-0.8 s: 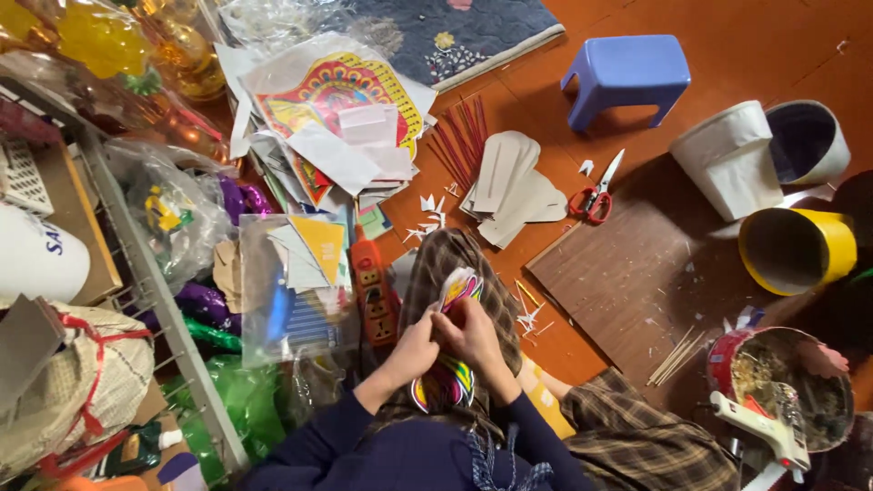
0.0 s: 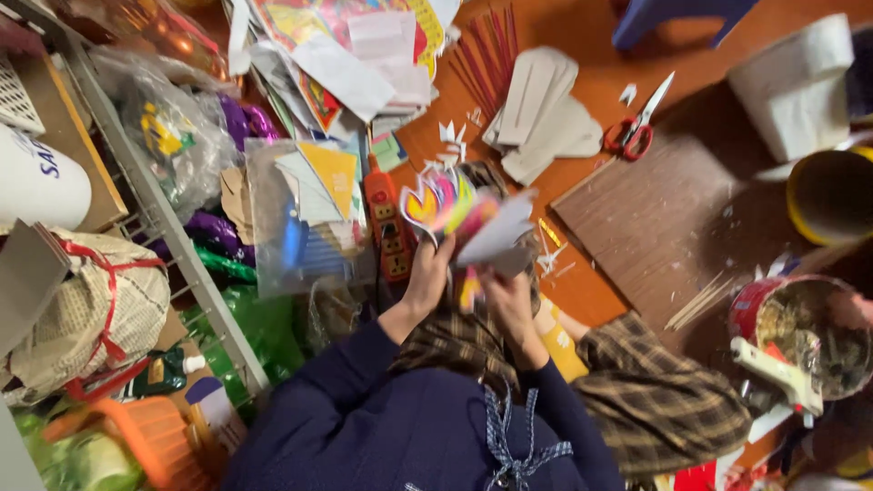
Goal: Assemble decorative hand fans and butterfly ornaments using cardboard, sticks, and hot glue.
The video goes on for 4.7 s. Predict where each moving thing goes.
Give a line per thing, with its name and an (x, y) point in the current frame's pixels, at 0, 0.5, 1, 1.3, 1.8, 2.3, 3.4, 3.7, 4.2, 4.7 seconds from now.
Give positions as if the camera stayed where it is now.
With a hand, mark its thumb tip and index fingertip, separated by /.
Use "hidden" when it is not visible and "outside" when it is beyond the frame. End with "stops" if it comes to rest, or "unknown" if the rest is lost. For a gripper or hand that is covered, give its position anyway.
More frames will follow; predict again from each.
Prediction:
colorful butterfly paper cutout: (461, 221) (491, 205) (510, 213) (527, 209) (540, 223) (520, 191) (318, 206) (319, 206) (319, 206) hidden
white-backed butterfly paper cutout: (494, 237) (536, 221) (526, 247) (564, 247) (563, 281) (600, 286) (608, 275) (626, 244) (620, 302) outside
left hand: (459, 231)/(454, 211) (478, 224)/(481, 219) (477, 242)/(470, 207) (498, 232)/(503, 227) (527, 247)/(525, 252) (497, 213)/(500, 204) (304, 198)/(291, 201) (399, 178)/(402, 171) (593, 290)/(615, 263) (624, 159)/(636, 143)
right hand: (484, 271)/(482, 267) (544, 260)/(527, 243) (531, 255)/(532, 242) (546, 221)/(559, 199) (550, 260)/(550, 260) (646, 273)/(644, 276) (654, 288)/(652, 288) (666, 261)/(664, 263) (618, 316)/(656, 302) outside

